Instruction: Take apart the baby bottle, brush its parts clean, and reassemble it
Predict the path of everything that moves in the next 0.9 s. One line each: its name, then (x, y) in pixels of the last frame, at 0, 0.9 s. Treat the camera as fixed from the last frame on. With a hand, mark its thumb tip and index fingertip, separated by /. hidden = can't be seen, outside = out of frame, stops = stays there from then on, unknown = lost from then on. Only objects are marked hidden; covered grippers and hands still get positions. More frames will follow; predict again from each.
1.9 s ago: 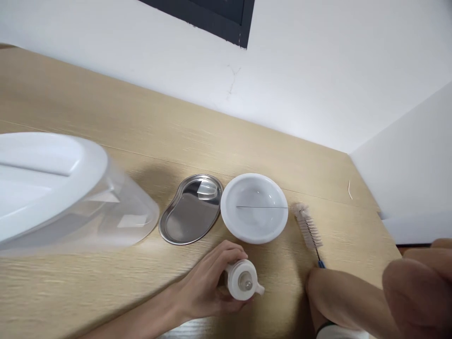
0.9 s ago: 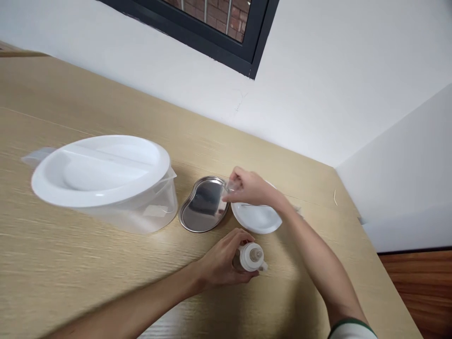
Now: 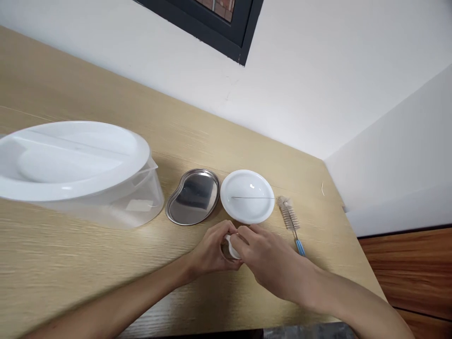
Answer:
baby bottle with white handles: (231, 248) (241, 247)
right hand: (256, 259)/(238, 256) (279, 214)/(273, 202)

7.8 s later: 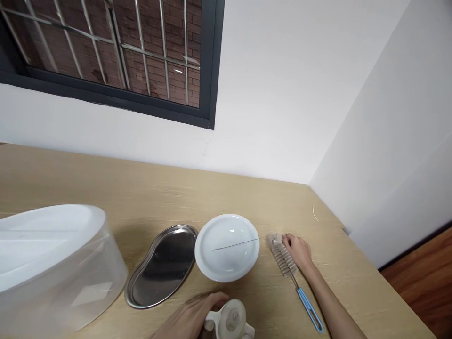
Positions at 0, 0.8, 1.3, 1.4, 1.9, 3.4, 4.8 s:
left hand: outside/(228, 302) outside/(230, 304) outside/(229, 302) outside/(229, 303) outside/(230, 307) outside/(228, 297) outside/(215, 283)

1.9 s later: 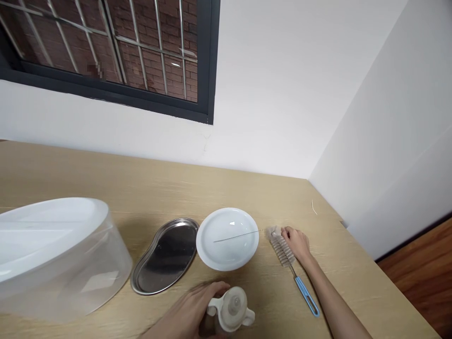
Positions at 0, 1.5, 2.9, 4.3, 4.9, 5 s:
baby bottle with white handles: (230, 314) (232, 315) (231, 314) (229, 313) (222, 319) (218, 323)
left hand: outside/(230, 294) outside/(228, 285) (208, 337)/(216, 272) (234, 336)/(235, 299) (234, 338)/(235, 306) outside/(236, 303)
right hand: (284, 229)/(285, 237) (284, 231)/(285, 238) (284, 230)/(286, 238) (228, 314)/(236, 269) (231, 298)/(236, 297) (230, 299)/(234, 300)

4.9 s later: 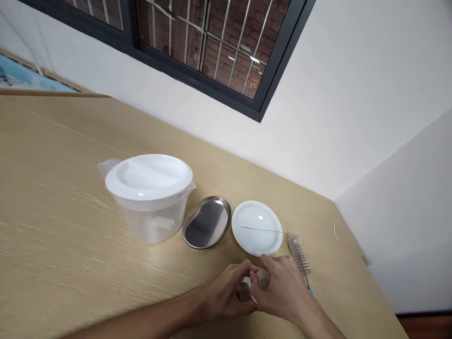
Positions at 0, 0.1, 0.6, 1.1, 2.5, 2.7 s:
baby bottle with white handles: (249, 289) (246, 290) (241, 295) (244, 302) hidden hidden
clear plastic bottle cap: (263, 279) (261, 283) (251, 289) (258, 286) (305, 248) (294, 243)
left hand: (255, 309)/(260, 284) (254, 309)/(262, 283) (255, 298)/(255, 300) (254, 324)/(252, 304) unknown
right hand: (258, 276)/(262, 278) (258, 277)/(261, 279) (252, 288)/(252, 284) (252, 285)/(258, 289) (300, 247)/(315, 240) (290, 247)/(303, 237)

